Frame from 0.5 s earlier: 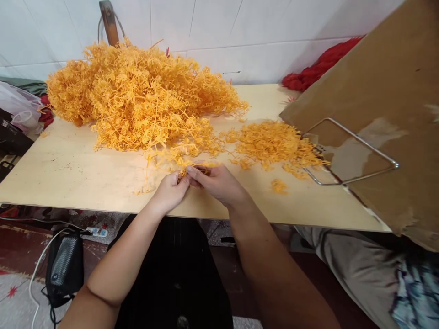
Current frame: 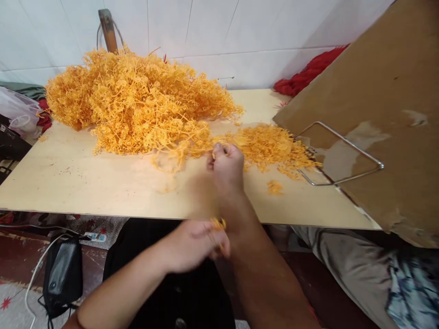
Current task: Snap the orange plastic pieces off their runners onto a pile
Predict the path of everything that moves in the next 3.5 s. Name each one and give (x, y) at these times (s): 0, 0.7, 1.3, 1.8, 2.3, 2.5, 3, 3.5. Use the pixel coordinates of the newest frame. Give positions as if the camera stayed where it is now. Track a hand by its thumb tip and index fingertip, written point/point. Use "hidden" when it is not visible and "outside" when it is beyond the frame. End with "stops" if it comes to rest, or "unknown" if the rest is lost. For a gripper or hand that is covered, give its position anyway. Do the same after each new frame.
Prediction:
orange plastic branching sprig: (184, 154) (181, 167) (184, 171) (182, 171) (185, 173) (190, 172) (185, 172) (188, 170)
left hand: (224, 222)/(217, 235) (197, 173)/(191, 188) (204, 193)/(203, 205) (203, 200)/(201, 213) (200, 200)/(199, 216) (202, 201)/(199, 218) (199, 198)/(197, 213) (202, 197)/(200, 211)
right hand: (208, 144)/(211, 157) (196, 172)/(188, 158) (202, 198)/(193, 183) (187, 184)/(192, 189) (192, 172)/(195, 177) (201, 166)/(204, 171) (256, 146)/(262, 139) (197, 178)/(200, 189)

